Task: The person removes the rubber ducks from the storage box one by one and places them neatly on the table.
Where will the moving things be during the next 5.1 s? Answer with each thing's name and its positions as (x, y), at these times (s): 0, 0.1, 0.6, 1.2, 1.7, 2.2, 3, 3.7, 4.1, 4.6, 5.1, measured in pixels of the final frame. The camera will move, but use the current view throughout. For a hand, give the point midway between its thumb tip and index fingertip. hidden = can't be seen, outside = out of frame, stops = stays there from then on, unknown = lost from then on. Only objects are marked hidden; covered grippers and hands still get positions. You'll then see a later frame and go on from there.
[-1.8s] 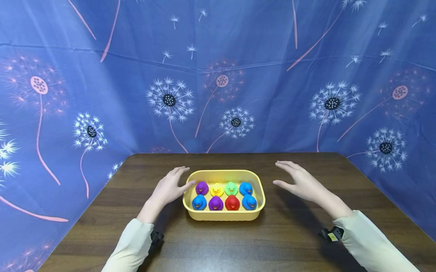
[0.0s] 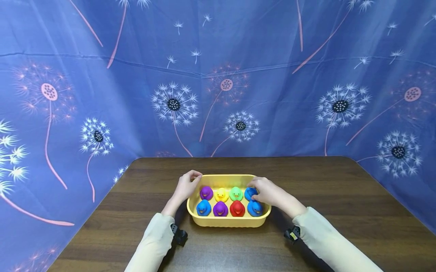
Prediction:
blue rubber duck: (251, 194) (251, 194) (251, 194) (250, 194) (247, 190) (251, 182) (264, 178) (273, 182) (272, 187) (273, 192) (272, 193)
right hand: (254, 194) (254, 195) (255, 195) (254, 195) (251, 191) (256, 183) (269, 178) (279, 182) (279, 188) (280, 192) (278, 194)

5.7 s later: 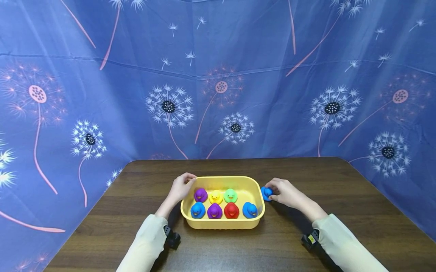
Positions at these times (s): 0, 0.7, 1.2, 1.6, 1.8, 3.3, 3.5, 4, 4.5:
right hand: (272, 195) (272, 191) (267, 183) (260, 182) (254, 184) (232, 196) stops

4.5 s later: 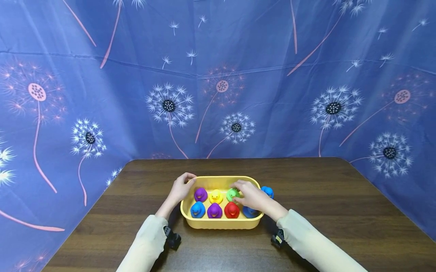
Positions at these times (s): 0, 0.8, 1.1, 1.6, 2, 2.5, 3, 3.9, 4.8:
green rubber duck: (233, 196) (233, 194) (232, 192) (237, 189) (242, 186) (252, 182) (258, 182) (270, 182) (281, 187)
right hand: (235, 196) (234, 194) (234, 192) (240, 190) (246, 187) (255, 182) (263, 183) (277, 182) (287, 188)

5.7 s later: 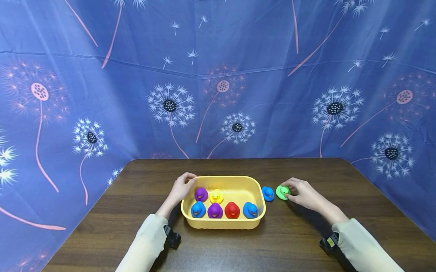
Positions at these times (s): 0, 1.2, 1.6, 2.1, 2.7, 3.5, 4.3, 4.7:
right hand: (289, 192) (287, 189) (283, 185) (275, 181) (262, 181) (240, 187) (226, 193) (222, 195)

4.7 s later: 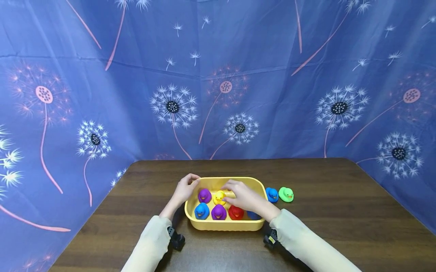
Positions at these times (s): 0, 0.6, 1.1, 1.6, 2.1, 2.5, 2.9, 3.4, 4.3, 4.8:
yellow rubber duck: (220, 198) (220, 198) (222, 199) (224, 198) (224, 198) (224, 198) (224, 197) (227, 193) (234, 191) (239, 190)
right hand: (225, 197) (222, 198) (221, 201) (224, 198) (225, 198) (224, 199) (225, 197) (229, 194) (237, 191) (243, 190)

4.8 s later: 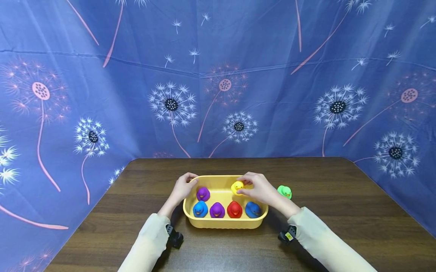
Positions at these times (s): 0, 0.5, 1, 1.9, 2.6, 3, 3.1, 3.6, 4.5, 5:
yellow rubber duck: (238, 188) (244, 186) (252, 183) (262, 182) (271, 181) (276, 181) (279, 181) (287, 183) (298, 186) (301, 191)
right hand: (241, 188) (247, 187) (256, 183) (268, 181) (278, 181) (283, 181) (286, 182) (294, 182) (306, 185) (309, 191)

